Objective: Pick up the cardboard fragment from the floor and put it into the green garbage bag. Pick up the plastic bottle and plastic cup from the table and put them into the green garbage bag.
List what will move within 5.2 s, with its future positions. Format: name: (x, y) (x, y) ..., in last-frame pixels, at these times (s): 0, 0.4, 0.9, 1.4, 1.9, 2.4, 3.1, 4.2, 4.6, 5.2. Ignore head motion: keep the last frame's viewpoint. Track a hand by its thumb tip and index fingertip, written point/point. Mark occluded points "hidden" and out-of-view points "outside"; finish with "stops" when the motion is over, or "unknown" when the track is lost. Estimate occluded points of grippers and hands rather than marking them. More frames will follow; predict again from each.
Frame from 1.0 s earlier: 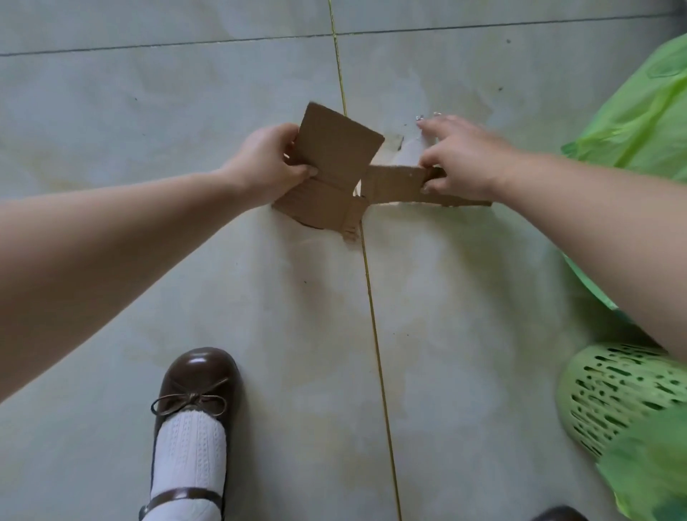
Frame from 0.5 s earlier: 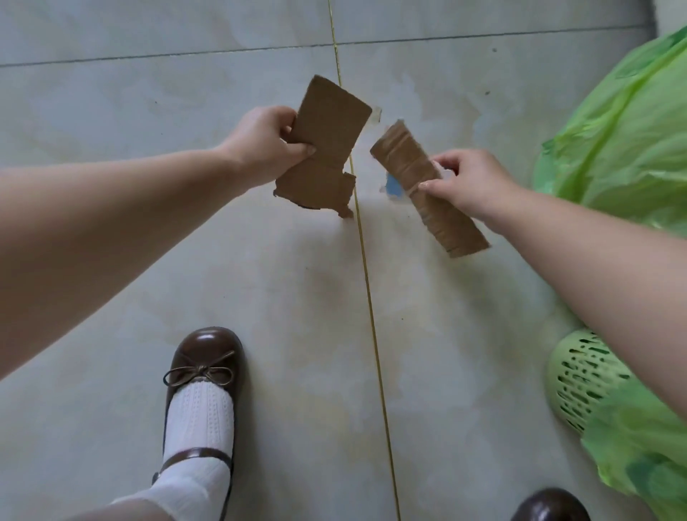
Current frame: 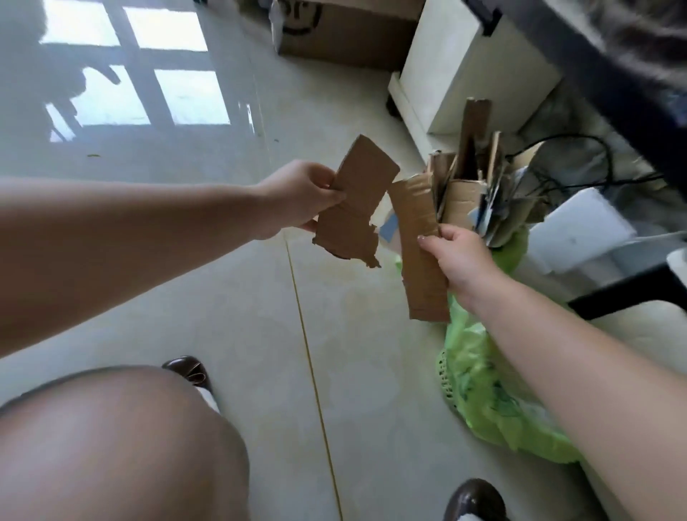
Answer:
wide torn cardboard piece: (355, 202) (595, 149) (531, 184) (500, 194) hidden hidden hidden hidden hidden hidden
long cardboard strip with blue scrap: (420, 247) (608, 201) (540, 182) (507, 189) hidden hidden hidden hidden hidden hidden
left hand: (343, 194)/(354, 198) (598, 147)/(611, 146) (556, 167)/(556, 130) (498, 196)/(513, 191) (631, 236)/(635, 186) unknown
right hand: (415, 241)/(409, 242) (627, 183)/(611, 196) (539, 171)/(525, 167) (502, 194)/(502, 198) (642, 273)/(667, 237) unknown

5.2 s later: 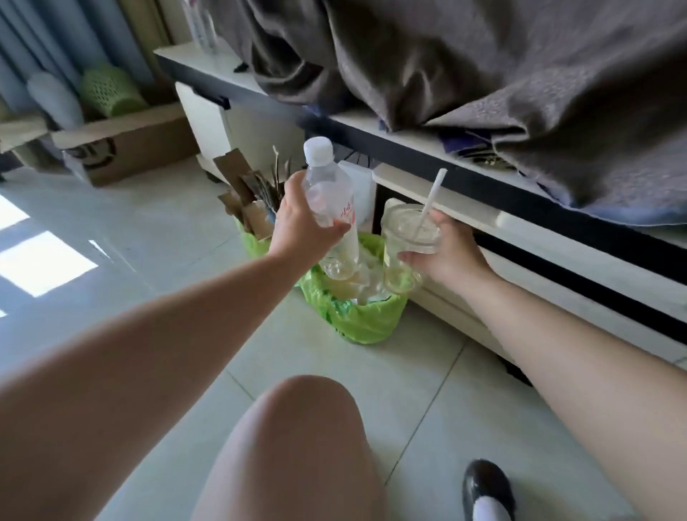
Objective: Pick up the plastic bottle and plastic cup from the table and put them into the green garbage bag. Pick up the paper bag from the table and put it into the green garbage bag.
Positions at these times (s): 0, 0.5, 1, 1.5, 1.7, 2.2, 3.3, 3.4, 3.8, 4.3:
clear plastic bottle with white cap: (331, 209) (341, 247) (340, 265) (343, 256) (341, 263) stops
clear plastic cup with straw: (407, 247) (379, 268) (373, 277) (379, 276) stops
flat folded brown paper bag: outside outside outside outside outside outside outside outside (669, 340) (295, 240)
open tan paper bag: outside outside outside outside outside outside outside outside outside (355, 219)
left hand: (349, 222)/(305, 171) (356, 250)/(330, 218) (350, 263)/(330, 240) (363, 259)/(326, 228) (425, 258)/(402, 219) outside outside outside outside (305, 254)/(298, 241)
right hand: (389, 256)/(414, 216) (374, 272)/(393, 238) (373, 281)/(381, 258) (391, 280)/(407, 241) (466, 282)/(474, 237) outside outside outside outside (364, 251)/(368, 215)

